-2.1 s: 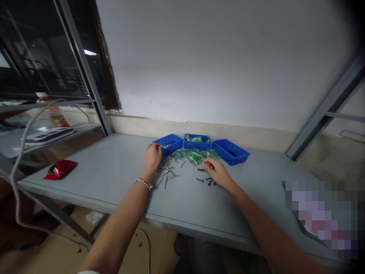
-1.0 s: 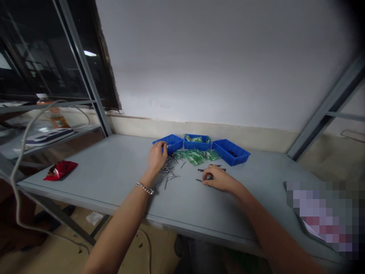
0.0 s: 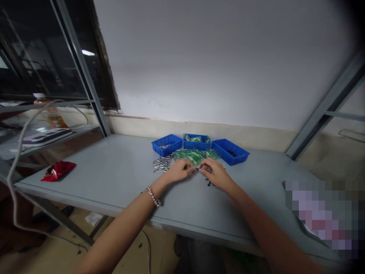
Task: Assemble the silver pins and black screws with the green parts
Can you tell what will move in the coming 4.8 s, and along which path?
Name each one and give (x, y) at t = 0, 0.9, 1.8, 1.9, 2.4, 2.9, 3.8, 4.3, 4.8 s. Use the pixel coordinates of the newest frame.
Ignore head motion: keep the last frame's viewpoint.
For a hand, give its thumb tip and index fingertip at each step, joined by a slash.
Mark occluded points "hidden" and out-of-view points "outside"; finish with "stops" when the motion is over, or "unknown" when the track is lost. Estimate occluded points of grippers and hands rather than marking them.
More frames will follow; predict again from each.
black screw: (199, 169) (199, 165) (220, 152) (230, 148) hidden hidden hidden hidden hidden
black screw: hidden hidden hidden hidden hidden (217, 177) (199, 170) (199, 167) (199, 166)
left hand: (196, 168)/(193, 173) (194, 160)/(195, 169) (197, 163)/(195, 162) (196, 164)/(194, 163) (193, 163)/(193, 164) (193, 163)/(192, 165) (197, 168)/(194, 175) (197, 166)/(196, 169) (195, 162)/(195, 169)
right hand: (201, 169)/(201, 169) (201, 166)/(200, 168) (218, 151)/(218, 154) (229, 146)/(229, 148) (218, 163)/(216, 165) (219, 179)/(217, 180) (201, 172)/(200, 171) (200, 163)/(202, 172) (200, 165)/(200, 170)

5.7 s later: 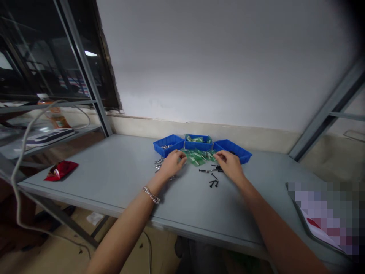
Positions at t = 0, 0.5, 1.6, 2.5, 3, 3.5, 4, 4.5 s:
black screw: (217, 155) (236, 151) hidden hidden hidden hidden hidden hidden
silver pin: hidden (167, 163) (194, 163) stops
left hand: (186, 158)/(186, 160) (164, 167)/(166, 167) (190, 163)/(191, 164) (194, 162)/(192, 165) (194, 161)/(193, 168) (193, 162)/(192, 164) (193, 164)/(192, 165) (194, 165)/(192, 165)
right hand: (214, 155)/(214, 157) (236, 149)/(238, 150) (198, 163)/(199, 171) (200, 161)/(200, 166) (200, 164)/(201, 166) (198, 166)/(198, 165) stops

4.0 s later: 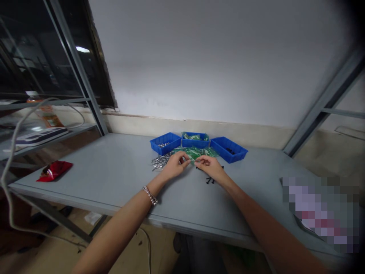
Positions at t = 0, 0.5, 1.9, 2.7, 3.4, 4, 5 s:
silver pin: (192, 161) (192, 161) (192, 160) (184, 155) (160, 144) hidden hidden
silver pin: hidden hidden hidden hidden hidden (161, 159) (191, 163)
left hand: (190, 161)/(189, 162) (191, 162)/(189, 163) (191, 159)/(191, 161) (184, 156)/(184, 158) (158, 141)/(156, 139) (157, 162)/(160, 160) (192, 165)/(190, 161)
right hand: (195, 163)/(195, 162) (194, 163)/(195, 163) (197, 160)/(196, 166) (213, 155)/(212, 155) (273, 160)/(287, 163) (238, 154)/(244, 151) (198, 163)/(195, 167)

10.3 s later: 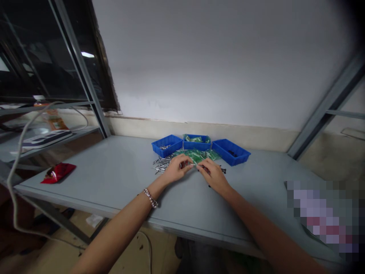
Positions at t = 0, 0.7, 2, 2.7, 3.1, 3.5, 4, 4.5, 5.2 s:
silver pin: (194, 164) (194, 165) (164, 147) hidden hidden hidden hidden hidden hidden
silver pin: hidden hidden hidden hidden hidden (173, 163) (193, 165) stops
left hand: (194, 166)/(193, 165) (193, 166)/(191, 166) (162, 146)/(161, 142) (165, 163)/(165, 165) (168, 164)/(167, 166) (171, 164)/(171, 167) (189, 164)/(189, 166) (192, 165)/(192, 166) (192, 161)/(191, 169)

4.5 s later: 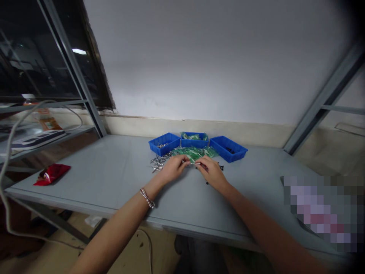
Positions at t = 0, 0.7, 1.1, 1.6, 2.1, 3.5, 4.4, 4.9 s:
silver pin: (192, 163) (192, 161) (191, 161) (192, 162) (192, 162) (193, 163) (192, 164) (159, 145)
left hand: (190, 163)/(190, 164) (190, 158)/(188, 167) (188, 156)/(189, 166) (191, 160)/(190, 168) (190, 160)/(189, 164) (190, 163)/(189, 165) (189, 163)/(189, 165) (156, 141)/(155, 141)

